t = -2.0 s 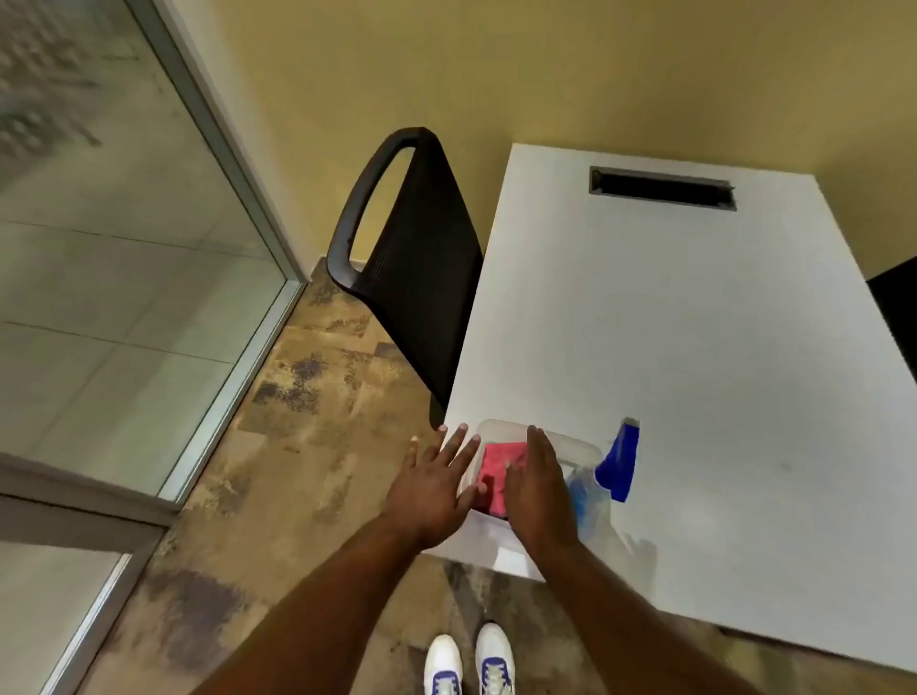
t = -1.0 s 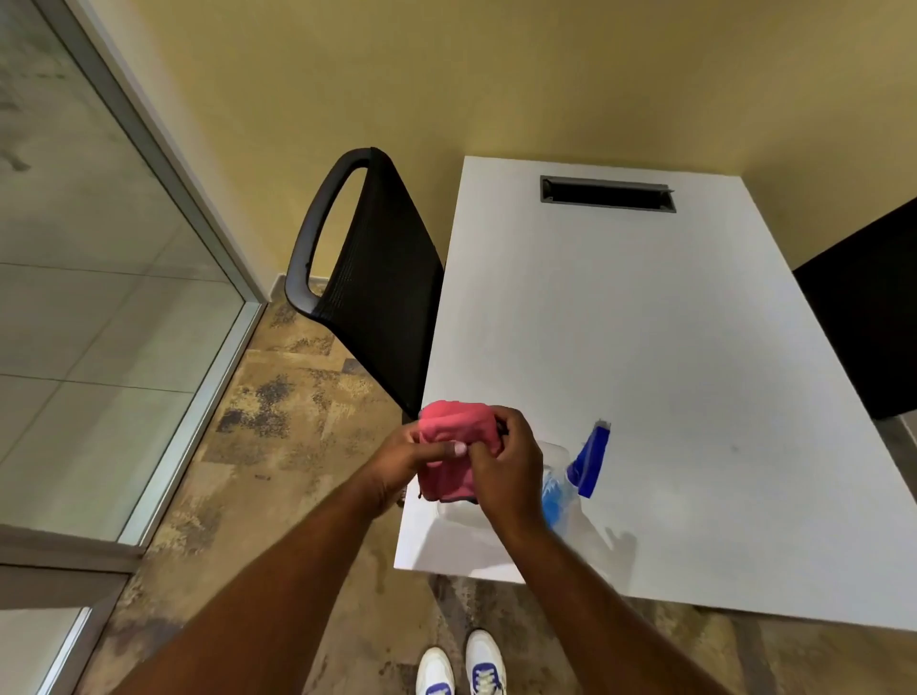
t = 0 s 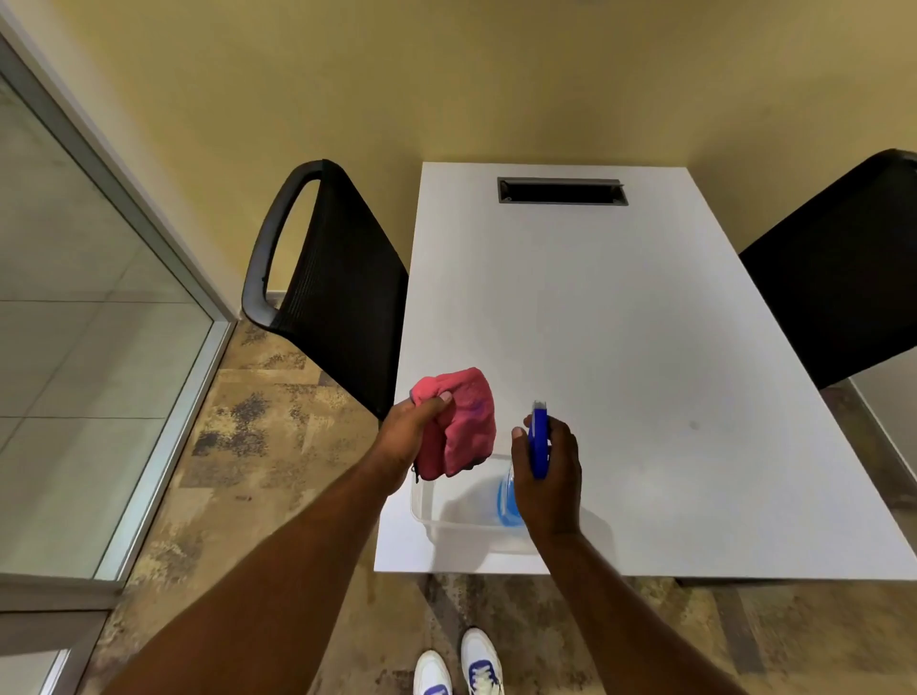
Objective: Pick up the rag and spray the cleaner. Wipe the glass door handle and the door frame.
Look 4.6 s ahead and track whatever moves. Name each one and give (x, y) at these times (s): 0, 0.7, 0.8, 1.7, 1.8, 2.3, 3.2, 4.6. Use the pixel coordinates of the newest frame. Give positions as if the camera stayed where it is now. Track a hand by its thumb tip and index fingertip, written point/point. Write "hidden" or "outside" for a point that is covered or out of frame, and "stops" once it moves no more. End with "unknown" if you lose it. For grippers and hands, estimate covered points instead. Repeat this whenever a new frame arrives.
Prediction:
pink and gray rag: (456, 423) (425, 325) (425, 321) (430, 326) (430, 330) (424, 372) (249, 386) outside
blue spray bottle: (523, 476) (502, 445) (503, 445) (517, 440) (516, 438) (497, 465) (489, 486) hidden
left hand: (451, 397)/(456, 399) (406, 294)/(412, 300) (402, 288)/(407, 297) (404, 296)/(411, 305) (404, 301)/(413, 310) (402, 346)/(411, 355) (209, 351)/(244, 352) unknown
right hand: (517, 431)/(530, 422) (469, 361)/(489, 369) (477, 361)/(498, 368) (490, 384)/(506, 388) (492, 392)/(510, 394) (468, 462)/(507, 408) (231, 390)/(246, 358) outside

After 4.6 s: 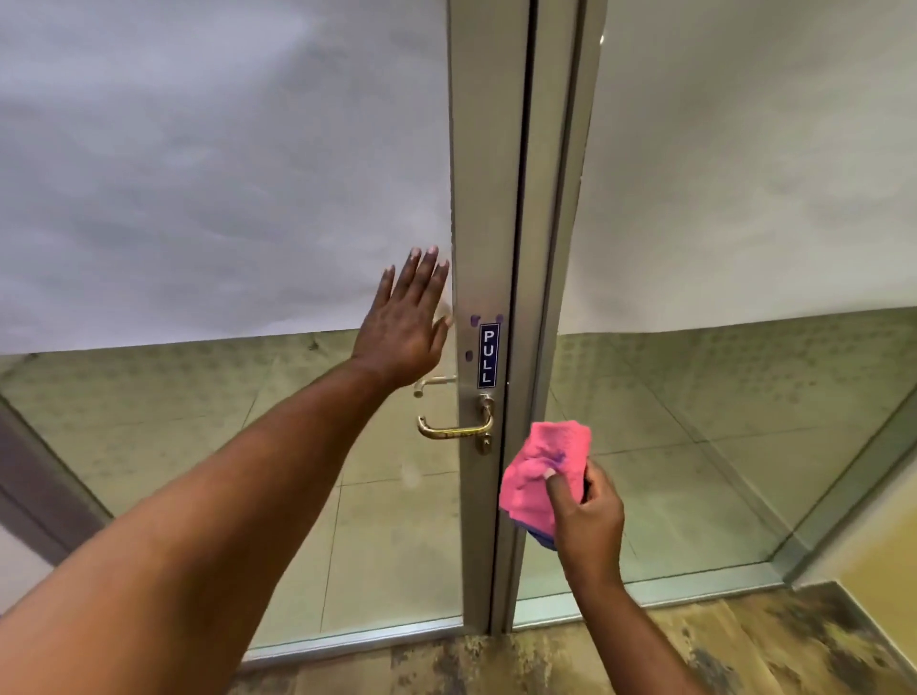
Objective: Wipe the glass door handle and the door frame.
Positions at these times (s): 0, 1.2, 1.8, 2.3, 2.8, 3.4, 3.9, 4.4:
pink and gray rag: (545, 480) (479, 330) (492, 323) (482, 368) (478, 365) (449, 416) (453, 415) (488, 426)
left hand: (447, 315)/(437, 259) (449, 273)/(442, 220) stops
right hand: (549, 471)/(554, 469) (468, 353)/(475, 331) (480, 344)/(488, 316) (482, 403)/(473, 375) (489, 399)/(475, 369) (436, 452)/(439, 409) (461, 452)/(449, 415) (480, 434)/(486, 401)

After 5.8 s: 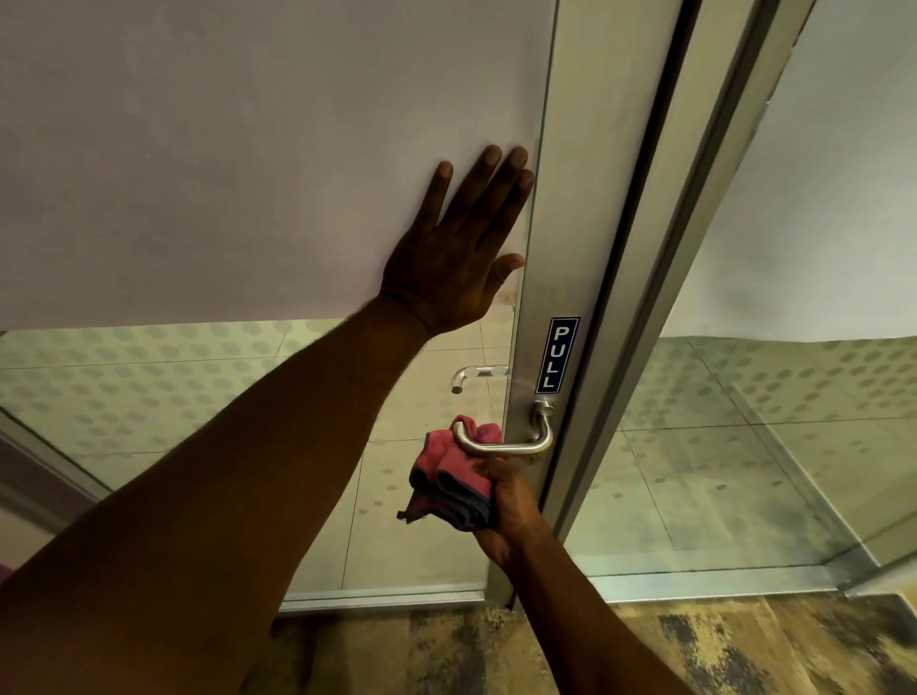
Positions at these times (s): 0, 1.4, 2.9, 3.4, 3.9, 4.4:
pink and gray rag: (454, 477) (545, 562) (559, 312) (522, 412) (546, 393) (454, 446)
left hand: (519, 248)/(512, 168) (520, 569)/(511, 567) (498, 227)/(503, 151) stops
right hand: (473, 456)/(460, 443) (579, 537)/(604, 504) (540, 362)/(565, 306) (537, 450)/(522, 401) (563, 444)/(552, 386) (443, 498)/(427, 447)

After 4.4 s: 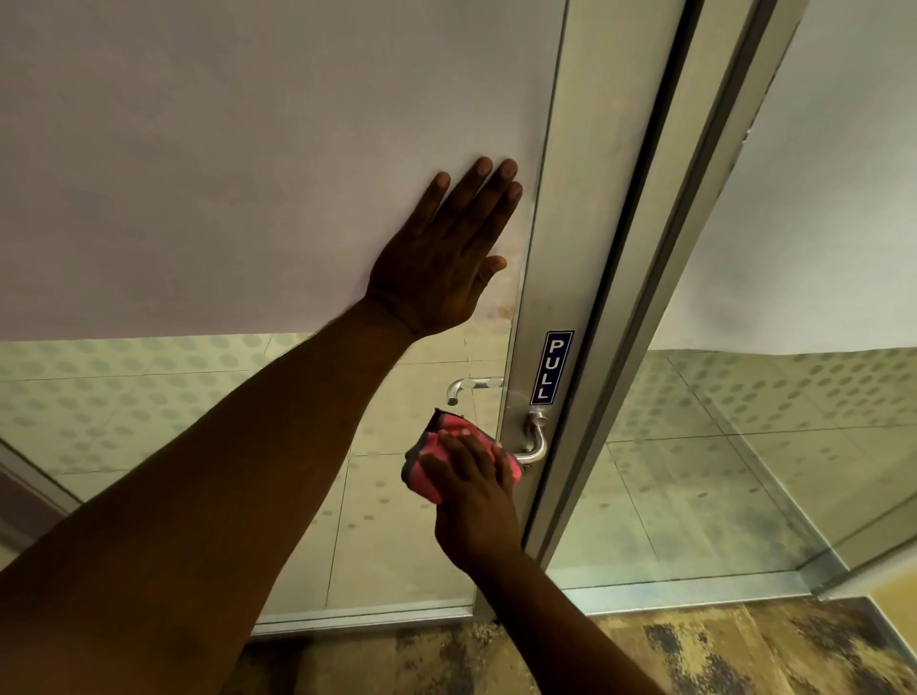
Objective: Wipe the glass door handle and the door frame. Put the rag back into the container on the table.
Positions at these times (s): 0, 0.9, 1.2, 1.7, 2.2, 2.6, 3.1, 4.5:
pink and gray rag: (451, 456) (493, 499) (501, 499) (572, 570) outside outside hidden hidden
left hand: (502, 248)/(505, 177) (500, 254)/(502, 181) (502, 258)/(503, 179) (561, 518)/(553, 484) outside/(654, 692) outside unknown
right hand: (441, 508)/(425, 457) (508, 491)/(500, 478) (511, 513)/(500, 492) (596, 604)/(582, 572) outside outside unknown

